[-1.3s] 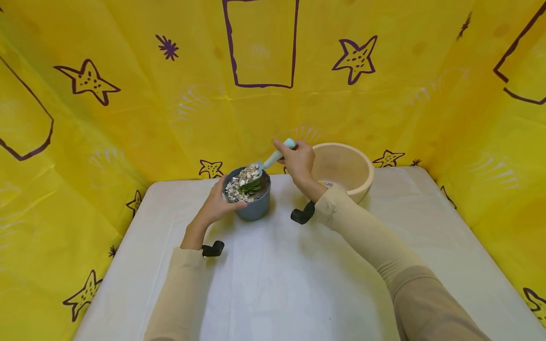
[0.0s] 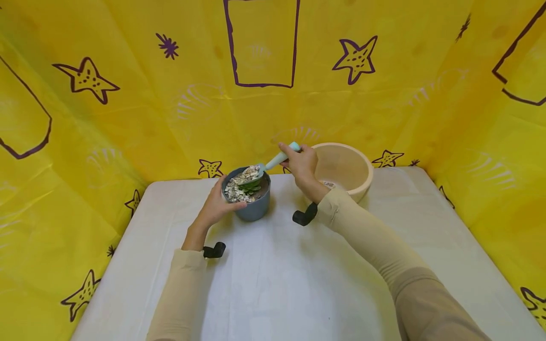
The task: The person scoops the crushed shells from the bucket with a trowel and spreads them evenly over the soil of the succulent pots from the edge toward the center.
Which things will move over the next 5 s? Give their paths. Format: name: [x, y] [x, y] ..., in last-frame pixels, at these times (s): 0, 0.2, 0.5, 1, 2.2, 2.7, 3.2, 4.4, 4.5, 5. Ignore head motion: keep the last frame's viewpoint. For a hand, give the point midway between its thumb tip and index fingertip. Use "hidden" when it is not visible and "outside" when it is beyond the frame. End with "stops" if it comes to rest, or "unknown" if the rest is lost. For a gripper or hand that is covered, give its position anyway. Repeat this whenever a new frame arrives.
right hand: [280, 146] [280, 146] [281, 145] [278, 148] [277, 148] [277, 149] [275, 151] [273, 157] stops

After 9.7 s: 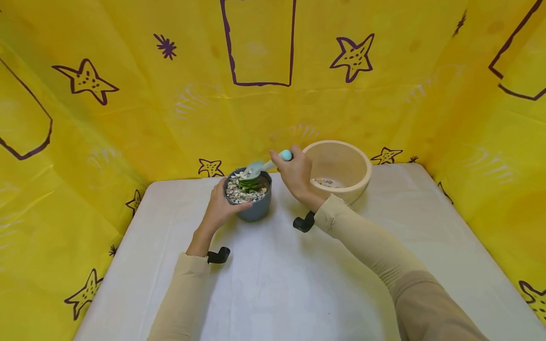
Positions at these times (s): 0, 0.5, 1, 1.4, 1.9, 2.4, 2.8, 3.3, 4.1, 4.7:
light blue trowel: [266, 166] [267, 164] [266, 164] [268, 161] [258, 165] [261, 164] [263, 163] [264, 161] [267, 157] [275, 153]
right hand: [274, 156] [276, 153] [273, 154] [275, 150] [266, 154] [269, 151] [272, 150] [273, 147] [279, 142] [289, 138]

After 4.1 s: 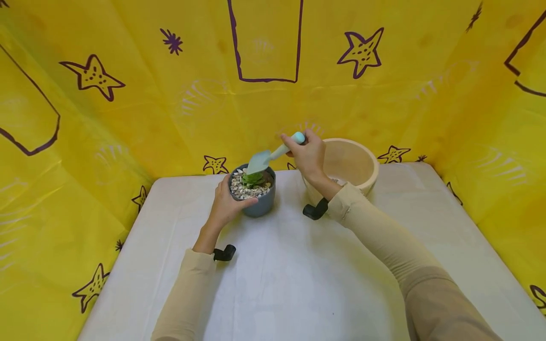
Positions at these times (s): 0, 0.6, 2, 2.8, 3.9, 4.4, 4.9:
light blue trowel: [273, 154] [281, 150] [295, 142] [312, 137] [332, 134] [345, 133] [355, 139]
left hand: [239, 185] [237, 186] [236, 174] [251, 162] [280, 160] [293, 163] [304, 167]
right hand: [285, 139] [295, 135] [316, 123] [339, 115] [361, 111] [376, 110] [385, 116]

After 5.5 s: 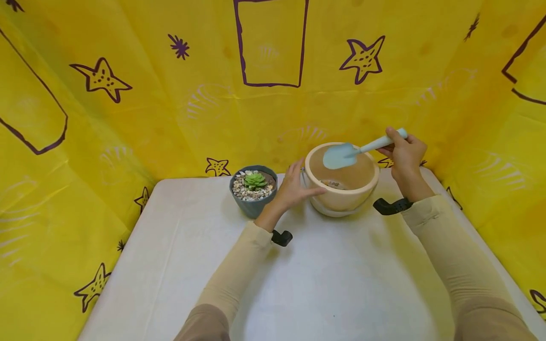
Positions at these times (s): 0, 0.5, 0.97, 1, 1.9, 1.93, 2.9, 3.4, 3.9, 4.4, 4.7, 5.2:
light blue trowel: [361, 150] [362, 154] [357, 159] [356, 160] [349, 169] [349, 169] [347, 172] [349, 173] [352, 173] [352, 174] [348, 174] [342, 173]
right hand: [388, 128] [380, 132] [366, 141] [365, 142] [347, 159] [347, 160] [343, 164] [346, 165] [352, 161] [353, 159] [349, 159] [342, 157]

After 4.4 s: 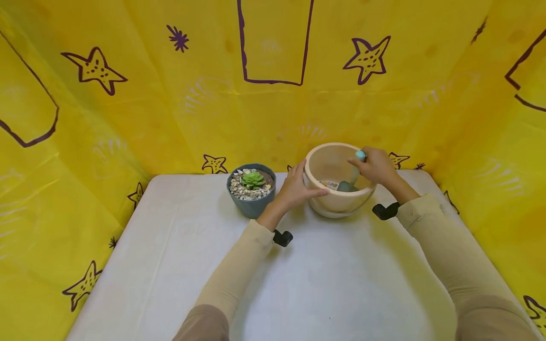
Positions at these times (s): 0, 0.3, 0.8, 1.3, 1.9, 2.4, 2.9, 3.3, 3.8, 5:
light blue trowel: [352, 175] [348, 175] [342, 174] [340, 172] [342, 169] [346, 166] [354, 162] [357, 162] [360, 162] [362, 161]
right hand: [354, 161] [349, 160] [343, 158] [346, 153] [357, 146] [364, 144] [377, 142] [381, 143] [387, 144] [391, 143]

